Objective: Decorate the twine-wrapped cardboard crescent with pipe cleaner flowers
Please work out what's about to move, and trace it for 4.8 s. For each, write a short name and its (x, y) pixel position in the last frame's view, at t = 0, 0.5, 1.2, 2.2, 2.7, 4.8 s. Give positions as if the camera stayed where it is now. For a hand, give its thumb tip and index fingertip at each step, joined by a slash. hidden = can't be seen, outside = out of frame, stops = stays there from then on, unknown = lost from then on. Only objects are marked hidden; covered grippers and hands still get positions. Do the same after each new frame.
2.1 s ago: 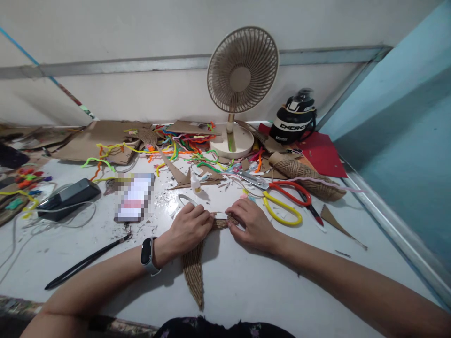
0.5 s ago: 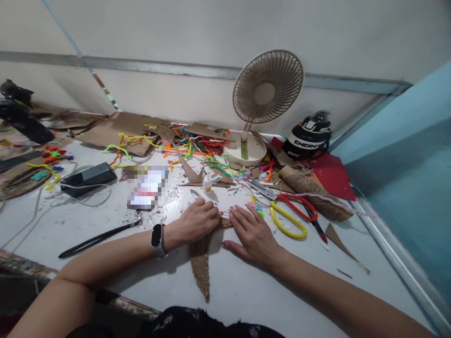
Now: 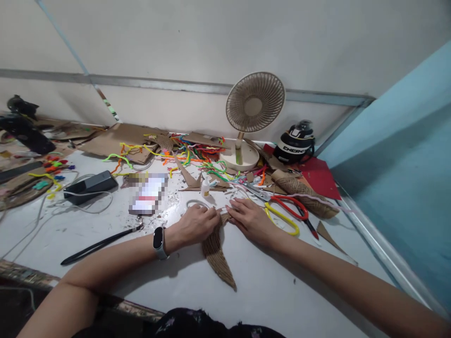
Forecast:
red and yellow scissors: (275, 203) (275, 203) (275, 203) (295, 214) (276, 244) (264, 246)
right hand: (231, 219)/(225, 211) (226, 226)/(223, 206) (243, 217)/(238, 201) (289, 216)/(294, 232) (274, 229)/(275, 271) (263, 235)/(282, 276)

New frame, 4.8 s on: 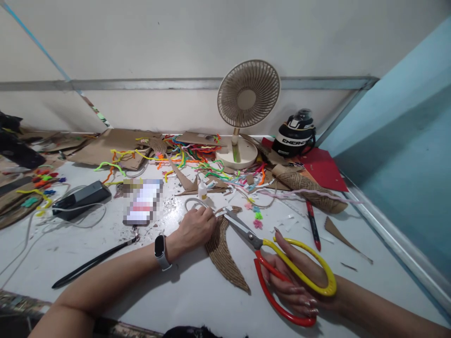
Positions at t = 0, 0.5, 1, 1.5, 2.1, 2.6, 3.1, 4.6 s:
twine-wrapped cardboard crescent: (220, 252) (220, 250) (219, 251) (221, 252) (221, 251) (219, 250) (203, 252) (198, 255)
red and yellow scissors: (268, 253) (267, 252) (267, 253) (271, 251) (306, 217) (302, 220) stops
roll of white tape: (195, 207) (195, 206) (195, 206) (199, 209) (200, 209) (199, 207) (186, 207) (192, 206)
left hand: (213, 220)/(209, 223) (212, 220)/(210, 224) (210, 219)/(209, 223) (222, 233)/(217, 228) (222, 233)/(215, 228) (219, 231)/(212, 229) (205, 215)/(198, 219) (218, 224)/(222, 215)
right hand: (266, 239)/(291, 285) (269, 238)/(292, 285) (263, 239)/(285, 287) (268, 231)/(268, 281) (300, 221)/(315, 224) (250, 231)/(239, 210) (219, 242)/(221, 216) (233, 220)/(234, 229)

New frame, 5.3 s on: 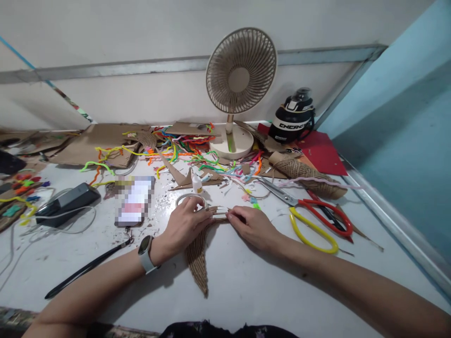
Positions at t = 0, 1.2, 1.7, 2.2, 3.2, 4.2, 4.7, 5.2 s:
red and yellow scissors: (302, 210) (302, 210) (302, 210) (302, 210) (302, 210) (302, 210) (304, 213) (323, 217)
roll of white tape: (190, 203) (186, 201) (186, 201) (185, 199) (183, 196) (184, 195) (182, 199) (180, 199)
left hand: (211, 218)/(213, 215) (209, 216)/(209, 213) (207, 217)/(209, 210) (206, 216)/(207, 211) (204, 214)/(207, 207) (204, 215)/(205, 210) (203, 216)/(205, 213) (202, 216)/(203, 215)
right hand: (229, 214)/(233, 224) (232, 215)/(228, 212) (231, 216)/(223, 210) (230, 217)/(222, 211) (219, 231)/(219, 209) (215, 232)/(215, 203) (315, 224)/(314, 217) (309, 213)/(319, 214)

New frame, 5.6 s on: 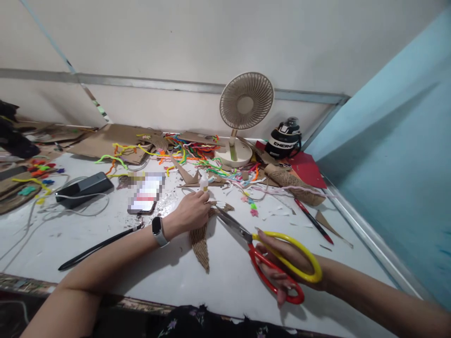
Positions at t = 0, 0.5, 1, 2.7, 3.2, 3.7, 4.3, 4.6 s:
twine-wrapped cardboard crescent: (199, 238) (198, 240) (202, 237) (205, 227) stops
red and yellow scissors: (261, 246) (253, 248) (246, 255) hidden (276, 193) stops
roll of white tape: (192, 194) (192, 195) (192, 196) (178, 170) (182, 174) stops
left hand: (208, 210)/(206, 211) (209, 209)/(206, 211) (211, 210)/(208, 211) (184, 176)/(189, 157) (194, 178)/(197, 167) (218, 195)/(219, 194) (223, 191)/(216, 202) (227, 193)/(223, 206)
right hand: (254, 229)/(275, 273) (250, 230)/(256, 265) (247, 237)/(243, 268) unknown

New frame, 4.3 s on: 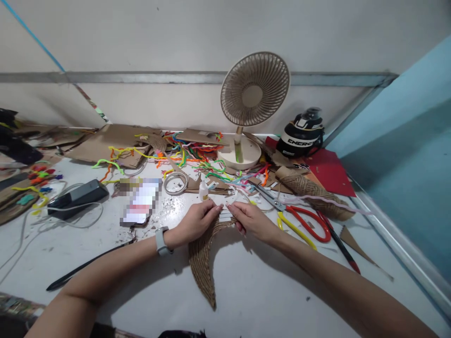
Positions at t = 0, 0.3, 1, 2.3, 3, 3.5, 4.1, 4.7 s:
twine-wrapped cardboard crescent: (200, 254) (198, 255) (199, 252) (202, 255) (204, 254) (206, 256) (208, 245) (230, 211)
left hand: (221, 206)/(214, 217) (225, 211)/(222, 224) (224, 218)/(222, 223) (221, 213)/(219, 219) (226, 223)/(224, 218) (229, 223)/(225, 222) (219, 206)/(223, 212) (239, 215)/(250, 197)
right hand: (226, 205)/(234, 219) (226, 206)/(235, 222) (226, 205)/(234, 221) (227, 204)/(232, 219) (227, 205)/(232, 211) (221, 212)/(234, 218) (235, 202)/(233, 202) (248, 210)/(244, 211)

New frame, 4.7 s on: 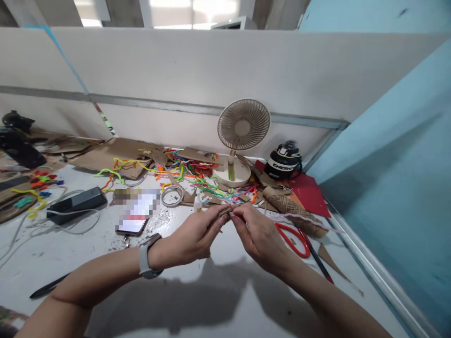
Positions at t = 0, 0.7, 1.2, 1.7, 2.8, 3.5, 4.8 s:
twine-wrapped cardboard crescent: (220, 218) (229, 217) (228, 219) (225, 223) (211, 240) (226, 213) (226, 197)
left hand: (227, 220)/(237, 208) (229, 226)/(240, 208) (231, 228)/(239, 209) (232, 223)/(243, 211) (224, 201)/(225, 198) (227, 210)/(229, 222) (225, 214)/(230, 215)
right hand: (234, 218)/(231, 219) (238, 218)/(236, 220) (238, 220)/(236, 223) (238, 218)/(236, 225) (244, 199)/(245, 209) (236, 220)/(229, 206) (240, 216)/(228, 203)

